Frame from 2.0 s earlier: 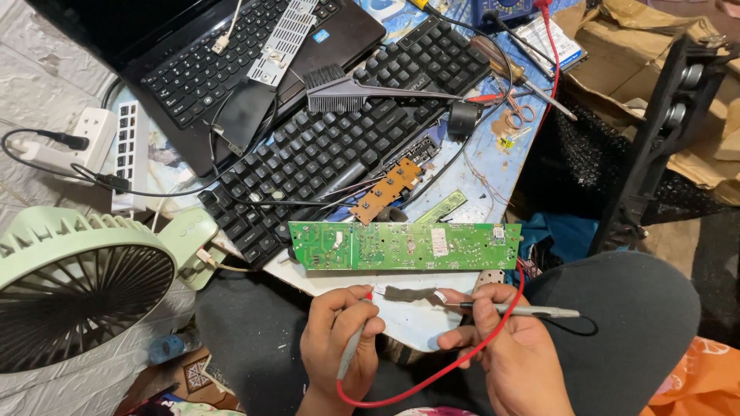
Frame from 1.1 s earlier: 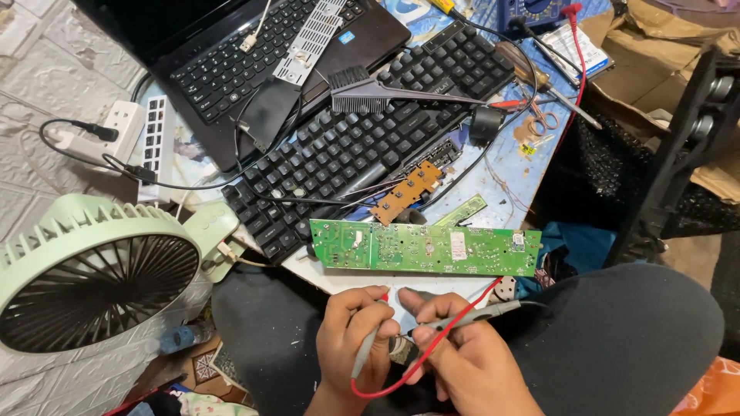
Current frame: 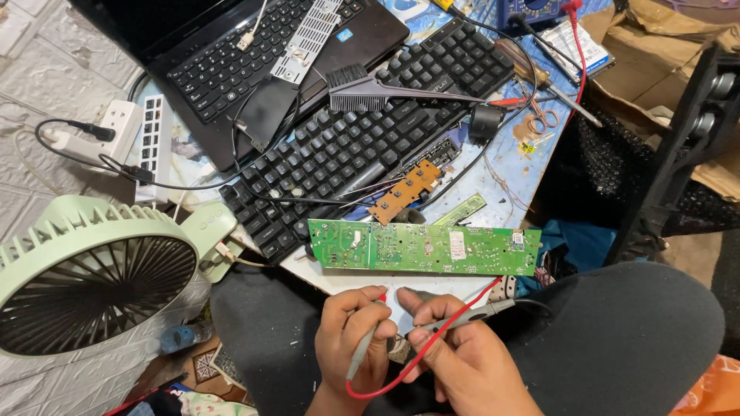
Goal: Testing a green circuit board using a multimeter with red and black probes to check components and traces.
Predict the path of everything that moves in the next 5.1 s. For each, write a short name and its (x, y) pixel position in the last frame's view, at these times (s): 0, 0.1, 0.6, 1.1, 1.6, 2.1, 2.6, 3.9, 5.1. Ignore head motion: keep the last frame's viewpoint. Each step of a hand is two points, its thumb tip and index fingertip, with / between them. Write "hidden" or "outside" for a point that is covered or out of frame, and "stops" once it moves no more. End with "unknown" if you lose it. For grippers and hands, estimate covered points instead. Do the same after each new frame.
grey multimeter probe with black lead: (465, 317) (465, 317) (466, 319) (465, 318) (464, 318) (470, 320) (561, 339) (552, 327) (540, 321)
right hand: (413, 324)/(415, 373) (413, 325)/(414, 372) (414, 329)/(417, 328) (414, 327)/(417, 328) (412, 328)/(415, 331) (418, 325)/(419, 327) (510, 308)/(513, 290) (505, 301)/(487, 298) (494, 302)/(480, 298)

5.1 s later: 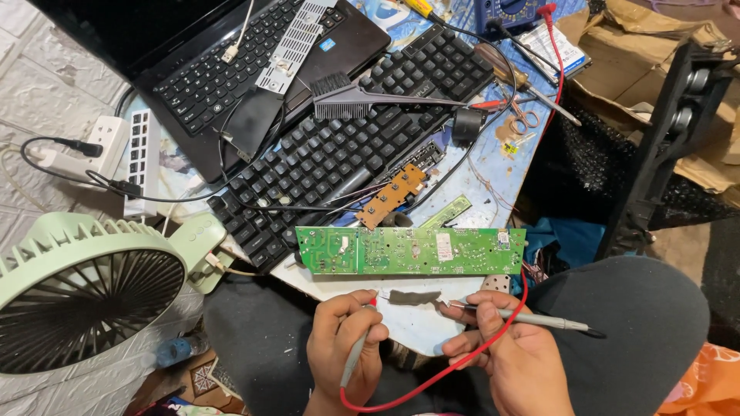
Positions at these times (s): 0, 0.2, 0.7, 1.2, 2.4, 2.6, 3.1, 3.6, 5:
grey multimeter probe with black lead: (528, 319) (529, 319) (528, 319) (528, 318) (503, 371) (443, 366) (434, 356) stops
right hand: (483, 302)/(469, 298) (483, 302)/(469, 297) (483, 301)/(468, 300) (482, 300)/(466, 301) (453, 334)/(431, 326) (408, 334)/(396, 334) (405, 327)/(397, 330) (405, 327)/(397, 333) (404, 324)/(397, 336)

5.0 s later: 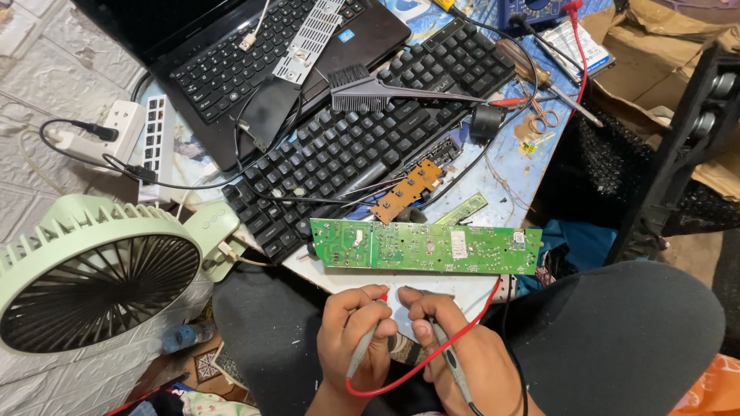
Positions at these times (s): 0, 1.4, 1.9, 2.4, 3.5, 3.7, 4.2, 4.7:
grey multimeter probe with black lead: (447, 352) (449, 352) (553, 365) (541, 332) stops
right hand: (419, 321)/(409, 332) (420, 320)/(410, 329) (511, 323)/(503, 305) (503, 305)/(489, 290) (497, 302)/(481, 298) stops

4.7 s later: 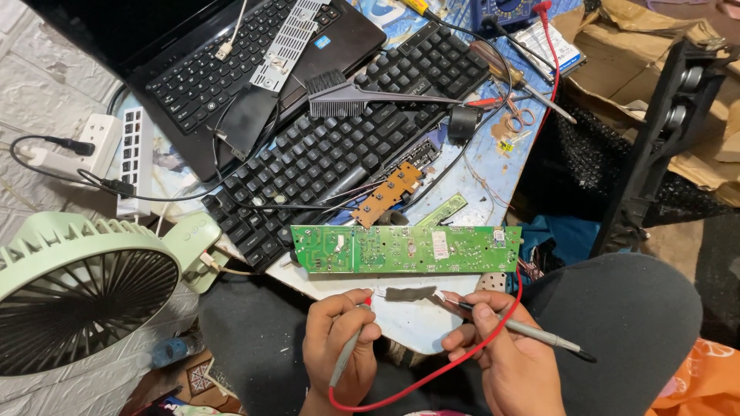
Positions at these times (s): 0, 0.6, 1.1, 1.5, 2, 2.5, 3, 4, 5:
grey multimeter probe with black lead: (523, 328) (525, 330) (421, 365) (417, 364) (417, 364) (444, 379) (533, 344) (522, 338) (518, 339)
right hand: (481, 302)/(466, 298) (486, 304)/(471, 296) (393, 343)/(382, 338) (370, 392)/(386, 333) (371, 392)/(385, 328) (415, 349)/(390, 329) (490, 321)/(484, 292) (472, 311)/(461, 300) (473, 311)/(461, 301)

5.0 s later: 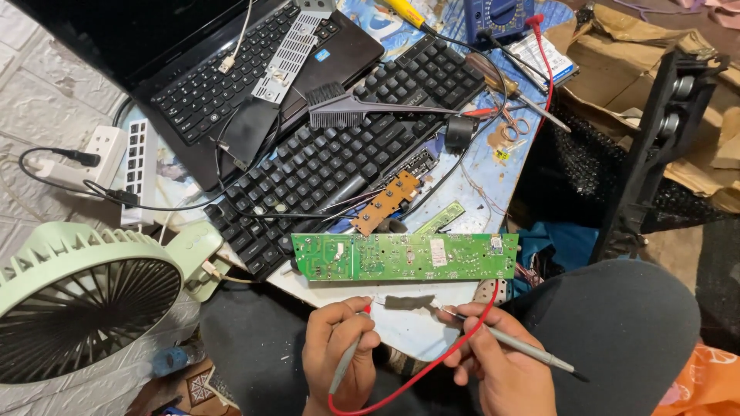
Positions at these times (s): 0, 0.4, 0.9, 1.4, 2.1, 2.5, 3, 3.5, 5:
grey multimeter probe with black lead: (517, 344) (457, 383) (409, 373) (410, 374) (485, 376) (524, 343) (519, 338) (519, 338) (512, 361)
right hand: (471, 317)/(459, 307) (435, 357)/(415, 346) (381, 344)/(383, 326) (383, 349)/(383, 330) (454, 347)/(453, 325) (479, 315)/(464, 299) (475, 311)/(462, 297) (474, 309)/(461, 295) (472, 325)/(458, 311)

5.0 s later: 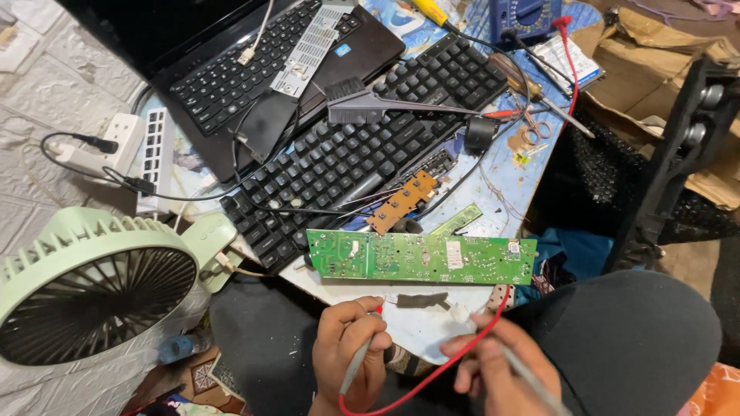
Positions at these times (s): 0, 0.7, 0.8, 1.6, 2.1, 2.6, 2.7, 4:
grey multimeter probe with black lead: (526, 371) (417, 366) (415, 366) (416, 366) (416, 367) (525, 371) (541, 364) (535, 342)
right hand: (485, 332)/(471, 317) (375, 384)/(391, 339) (374, 383)/(387, 335) (382, 382)/(388, 332) (383, 378)/(386, 323) (500, 344)/(500, 310) (516, 334)/(501, 302) (495, 308)/(474, 297)

